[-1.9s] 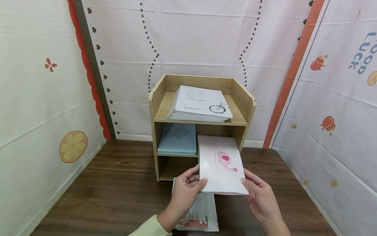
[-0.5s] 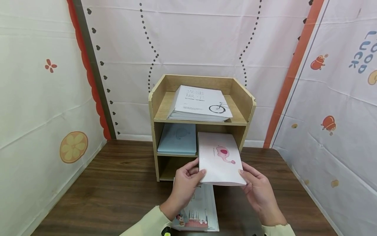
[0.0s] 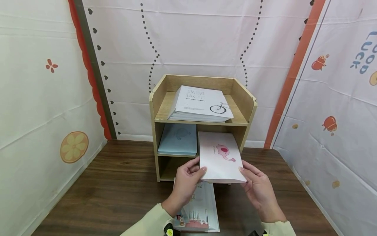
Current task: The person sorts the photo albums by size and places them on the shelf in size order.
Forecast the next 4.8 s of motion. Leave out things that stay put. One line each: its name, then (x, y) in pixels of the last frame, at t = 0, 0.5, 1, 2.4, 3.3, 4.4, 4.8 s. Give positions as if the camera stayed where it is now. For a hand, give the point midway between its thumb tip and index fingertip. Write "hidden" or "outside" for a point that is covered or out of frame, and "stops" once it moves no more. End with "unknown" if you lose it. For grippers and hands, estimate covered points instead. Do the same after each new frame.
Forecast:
right hand: (237, 163) (238, 161) (237, 169) (235, 172) (234, 171) stops

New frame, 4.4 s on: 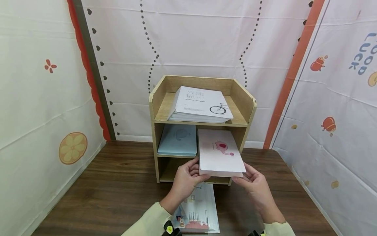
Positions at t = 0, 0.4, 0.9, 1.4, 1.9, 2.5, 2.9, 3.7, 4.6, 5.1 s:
stack of pink elephant albums: (219, 152) (219, 151) (219, 151) (219, 150) (219, 149) (219, 148) (218, 147) (218, 146) stops

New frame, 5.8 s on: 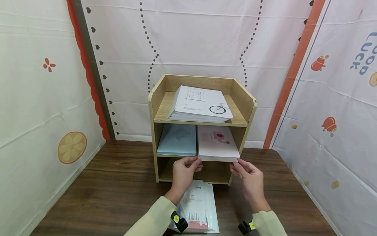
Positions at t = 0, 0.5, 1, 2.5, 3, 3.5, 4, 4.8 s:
left hand: (199, 160) (198, 160) (199, 159) (198, 158) (196, 164) (193, 173) (191, 185) (175, 195)
right hand: (233, 161) (233, 160) (233, 159) (232, 158) (228, 162) (223, 171) (219, 180) (220, 198)

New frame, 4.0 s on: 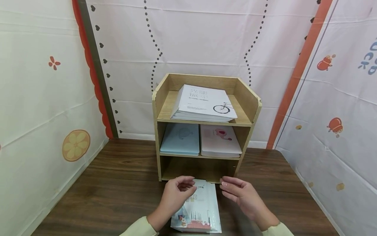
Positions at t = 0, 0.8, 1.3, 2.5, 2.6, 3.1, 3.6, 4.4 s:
left hand: (194, 184) (177, 194) (172, 203) (175, 201) (175, 201) (174, 204) (173, 205) (173, 207)
right hand: (222, 181) (223, 198) (221, 204) (220, 204) (221, 203) (217, 205) (215, 207) (211, 212)

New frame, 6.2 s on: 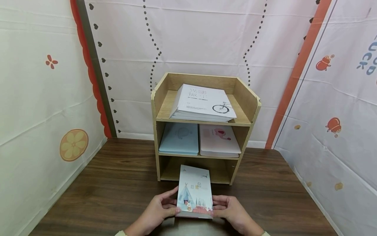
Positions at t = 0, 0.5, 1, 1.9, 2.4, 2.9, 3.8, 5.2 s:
stack of tent-illustrated albums: (195, 191) (195, 188) (195, 187) (195, 184) (195, 181) (195, 179) (195, 177) (195, 174)
left hand: (178, 199) (178, 197) (179, 195) (179, 192) (179, 190) (180, 187) (179, 185) (178, 180)
right hand: (208, 207) (209, 206) (208, 204) (208, 202) (208, 200) (208, 196) (208, 193) (207, 189)

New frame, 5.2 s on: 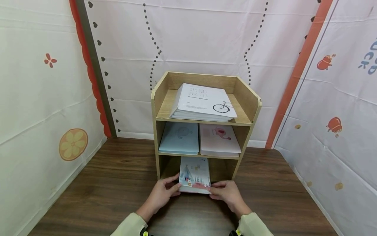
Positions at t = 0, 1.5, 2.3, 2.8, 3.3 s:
left hand: (178, 180) (178, 176) (177, 173) (178, 172) (178, 170)
right hand: (207, 189) (206, 185) (206, 183) (206, 181) (206, 179)

